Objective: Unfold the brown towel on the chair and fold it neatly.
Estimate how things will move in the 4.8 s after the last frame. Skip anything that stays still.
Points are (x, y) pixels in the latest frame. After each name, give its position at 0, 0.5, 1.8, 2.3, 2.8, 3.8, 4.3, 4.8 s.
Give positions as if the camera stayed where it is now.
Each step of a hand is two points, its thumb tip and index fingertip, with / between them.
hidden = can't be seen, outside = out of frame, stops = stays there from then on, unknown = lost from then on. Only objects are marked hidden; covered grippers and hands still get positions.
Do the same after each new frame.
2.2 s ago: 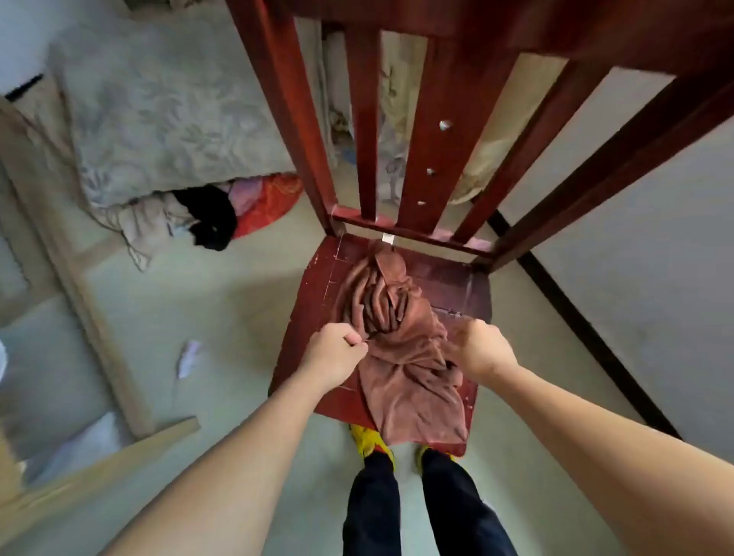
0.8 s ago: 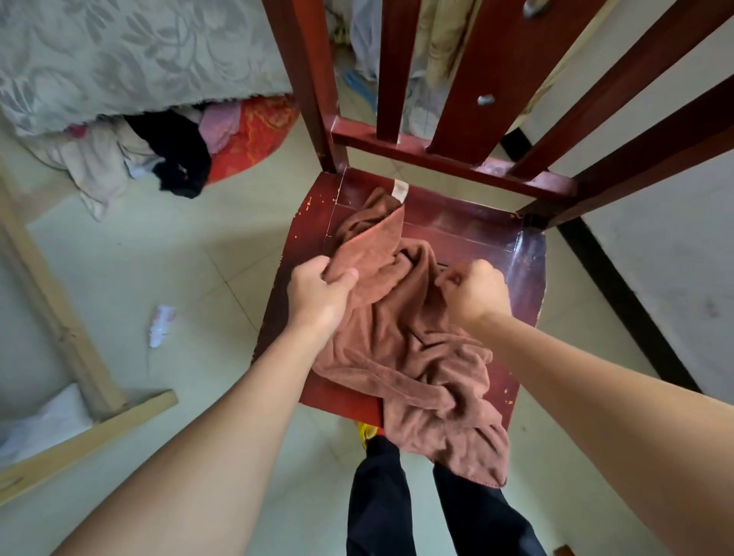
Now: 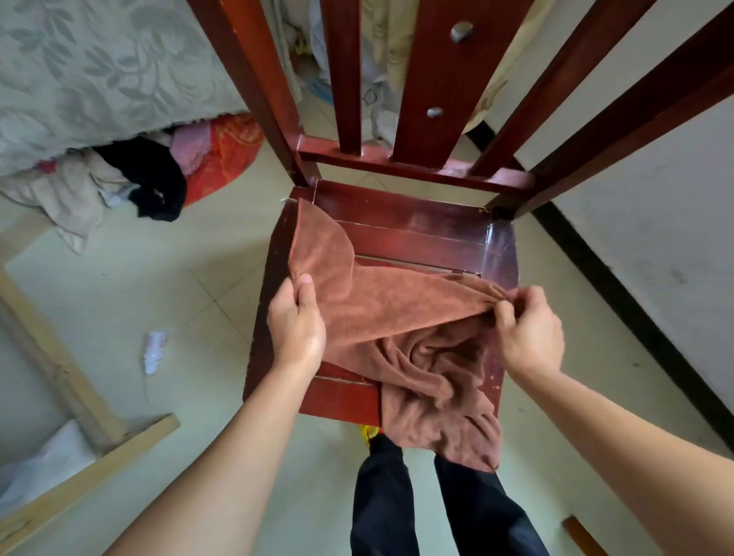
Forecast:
brown towel: (401, 327) (396, 345) (407, 310) (405, 299) (405, 312) (402, 314) (399, 357) (373, 402)
left hand: (303, 275)/(316, 282) (323, 271)/(314, 273) (293, 253)/(293, 244) (351, 292)/(318, 292) (321, 284)/(325, 261) (364, 379)/(352, 404) (328, 419)/(317, 417) (285, 466)/(279, 449)
right hand: (506, 300)/(508, 299) (427, 304)/(439, 305) (534, 245)/(523, 242) (481, 292)/(496, 304) (491, 301)/(500, 276) (434, 399)/(449, 415) (474, 465)/(481, 471) (484, 529)/(478, 538)

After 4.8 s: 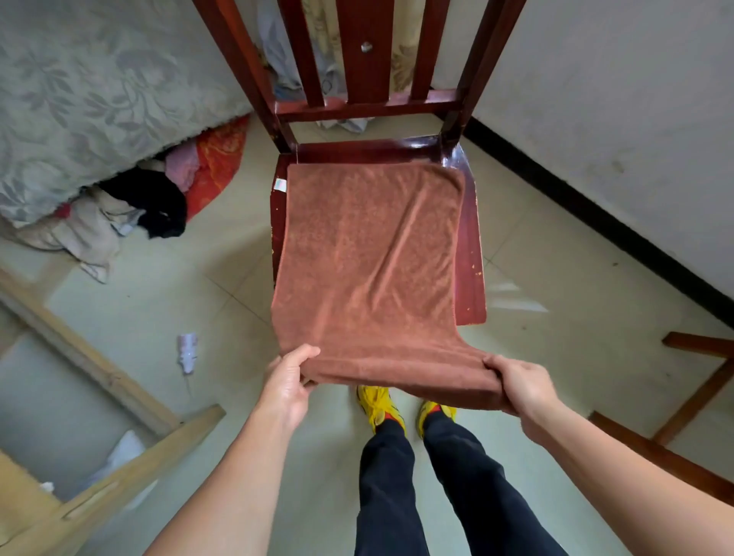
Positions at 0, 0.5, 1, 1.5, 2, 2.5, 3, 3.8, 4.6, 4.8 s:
brown towel: (376, 287) (376, 264) (376, 247) (380, 250) (382, 257) (386, 297) (390, 393) (391, 411) (377, 265) (378, 259)
left hand: (320, 352)/(313, 343) (299, 313)/(277, 302) (312, 275)/(304, 273) (338, 338)/(336, 344) (360, 320)/(343, 327) (350, 374)/(345, 368) (307, 475)/(296, 493) (276, 474)/(263, 497) (284, 212)/(286, 224) (281, 192)/(286, 209)
right hand: (484, 361)/(483, 372) (485, 304)/(487, 326) (467, 256)/(469, 250) (465, 325)/(477, 323) (457, 334)/(463, 335) (483, 357)/(487, 361) (528, 465)/(530, 475) (543, 469)/(547, 460) (482, 211)/(479, 217) (464, 193)/(465, 206)

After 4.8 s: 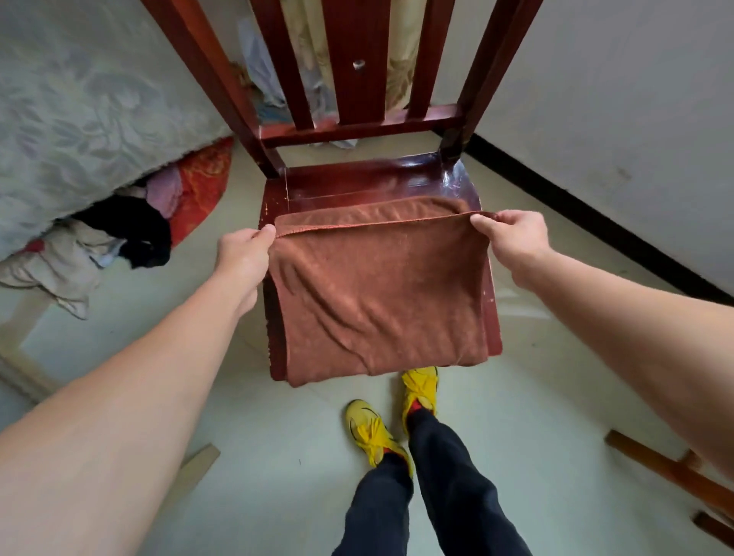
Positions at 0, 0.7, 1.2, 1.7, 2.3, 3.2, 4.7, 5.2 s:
brown towel: (382, 292) (382, 276) (383, 269) (380, 271) (378, 274) (382, 300) (372, 264) (373, 258)
left hand: (271, 224)/(277, 243) (284, 200)/(284, 207) (268, 206)/(268, 213) (275, 196)/(271, 216) (312, 353)/(287, 362) (310, 398)/(298, 400) (264, 226)/(266, 235) (297, 282)/(269, 288)
right hand: (473, 216)/(475, 231) (463, 172)/(457, 185) (471, 178)/(467, 184) (448, 169)/(461, 178) (474, 348)/(488, 358) (509, 356)/(519, 356) (457, 193)/(462, 199) (455, 222)/(475, 231)

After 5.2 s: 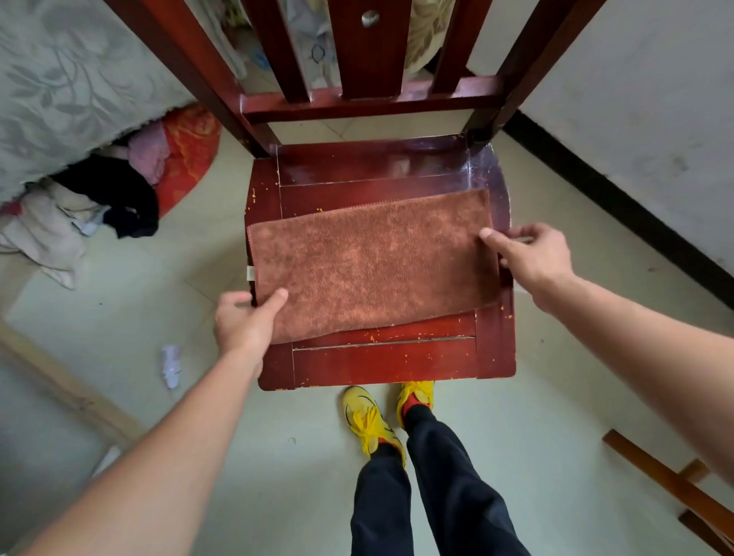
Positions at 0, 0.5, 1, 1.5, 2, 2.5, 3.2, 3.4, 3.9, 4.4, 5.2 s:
brown towel: (376, 266) (387, 297) (384, 304) (387, 297) (385, 295) (322, 311) (330, 308) (335, 306) (334, 311) (362, 299) (353, 313)
left hand: (287, 289)/(255, 293) (300, 350)/(281, 343) (347, 271)/(348, 255) (341, 363)/(320, 331) (343, 358)/(316, 273) (259, 345)/(246, 319) (336, 327)/(313, 258) (336, 354)/(312, 257) (315, 359)/(302, 292) (342, 292)/(344, 289) (307, 307)/(328, 275)
right hand: (479, 229)/(502, 238) (493, 314)/(509, 304) (421, 264)/(414, 255) (461, 305)/(501, 286) (475, 270)/(492, 268) (310, 310)/(330, 290) (352, 254)/(351, 246) (378, 224)/(372, 222) (392, 323)/(410, 320) (410, 307)/(418, 289) (384, 358)/(373, 336)

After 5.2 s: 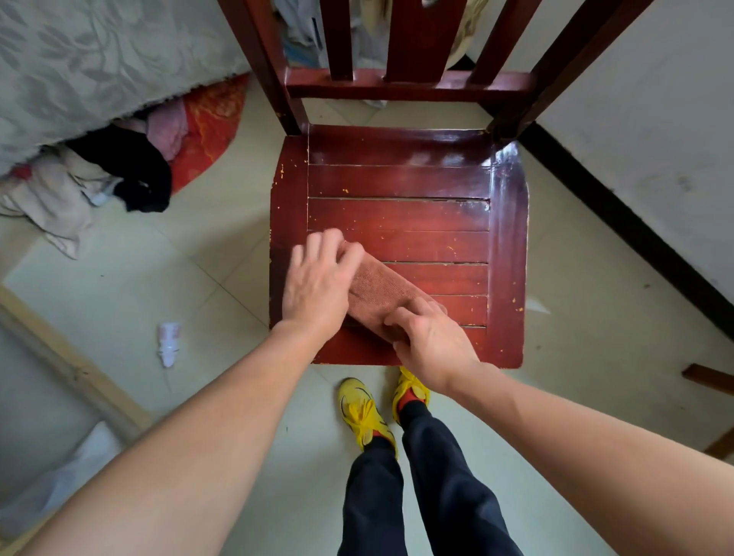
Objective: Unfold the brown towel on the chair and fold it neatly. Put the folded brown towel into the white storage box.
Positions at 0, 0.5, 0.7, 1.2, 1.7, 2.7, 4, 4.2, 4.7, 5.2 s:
brown towel: (373, 292) (381, 292) (387, 297) (398, 358) outside hidden hidden hidden hidden outside
left hand: (328, 282)/(352, 252) (340, 300)/(367, 246) (363, 277)/(363, 231) (343, 360)/(365, 327) outside unknown
right hand: (400, 339)/(389, 317) (390, 342)/(403, 317) (409, 316)/(434, 282) (436, 400)/(438, 370) outside unknown

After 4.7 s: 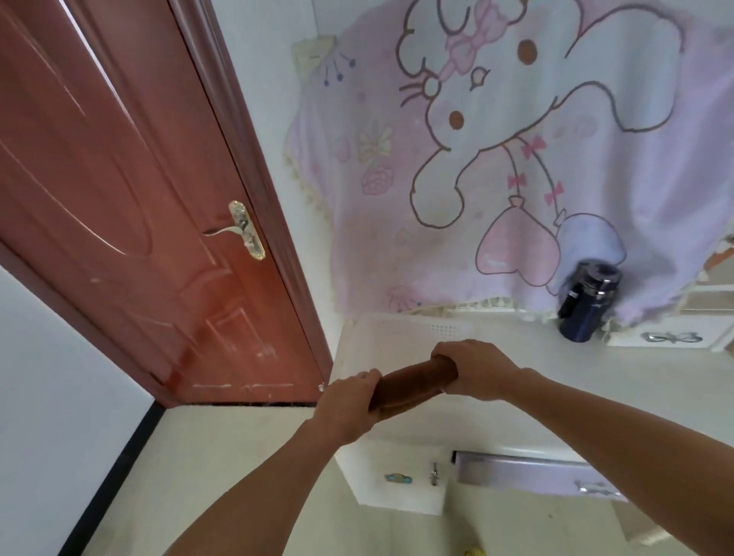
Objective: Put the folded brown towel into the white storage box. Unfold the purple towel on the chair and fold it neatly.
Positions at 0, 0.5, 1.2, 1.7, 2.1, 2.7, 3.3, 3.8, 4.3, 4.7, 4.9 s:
brown towel: (411, 385) (389, 339) (377, 351) (376, 358) (374, 366) hidden hidden hidden hidden hidden hidden
left hand: (382, 405)/(382, 385) (380, 366)/(369, 355) (387, 375)/(385, 382) (391, 387)/(385, 387) (329, 410)/(325, 412) outside unknown
right hand: (440, 386)/(434, 368) (399, 318)/(394, 309) (404, 342)/(386, 326) (405, 356)/(376, 340) (359, 333)/(358, 337) outside unknown

